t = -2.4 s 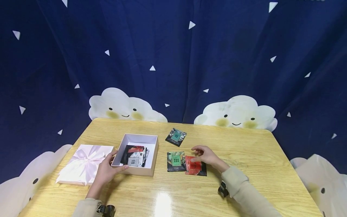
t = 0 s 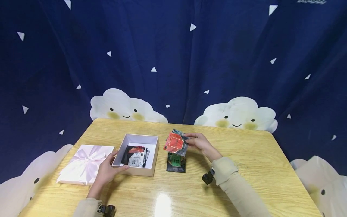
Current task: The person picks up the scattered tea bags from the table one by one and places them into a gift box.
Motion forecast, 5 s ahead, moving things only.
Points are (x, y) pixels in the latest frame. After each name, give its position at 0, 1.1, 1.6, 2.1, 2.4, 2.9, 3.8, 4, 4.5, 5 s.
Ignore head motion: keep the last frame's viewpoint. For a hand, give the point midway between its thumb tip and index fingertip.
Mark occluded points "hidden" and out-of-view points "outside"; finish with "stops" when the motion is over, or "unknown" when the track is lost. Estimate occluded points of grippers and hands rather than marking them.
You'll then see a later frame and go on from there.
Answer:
red tea bag: (176, 143) (131, 149) stops
teal-label dark tea bag: (177, 132) (177, 132) (177, 132) (175, 136) (176, 136) (176, 136) (177, 134) (176, 133) (170, 130) (147, 138)
right hand: (186, 138) (159, 141) (181, 132) (185, 136) (185, 137) (188, 135) (190, 130) (189, 129) (179, 124) (157, 130)

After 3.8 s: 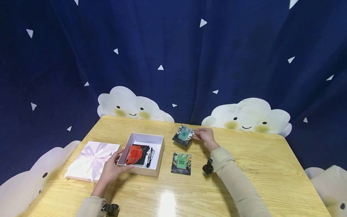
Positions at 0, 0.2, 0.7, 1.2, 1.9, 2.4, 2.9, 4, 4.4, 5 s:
teal-label dark tea bag: (183, 135) (182, 134) (176, 131) (152, 138) (140, 155) stops
light green-label tea bag: (181, 163) (181, 163) (181, 163) (181, 163) (181, 163) (181, 163) (181, 163) (181, 162) (181, 157) (180, 149)
right hand: (196, 131) (195, 129) (186, 124) (162, 130) (158, 139) (176, 144) (186, 152) (190, 158) (192, 151) (191, 144)

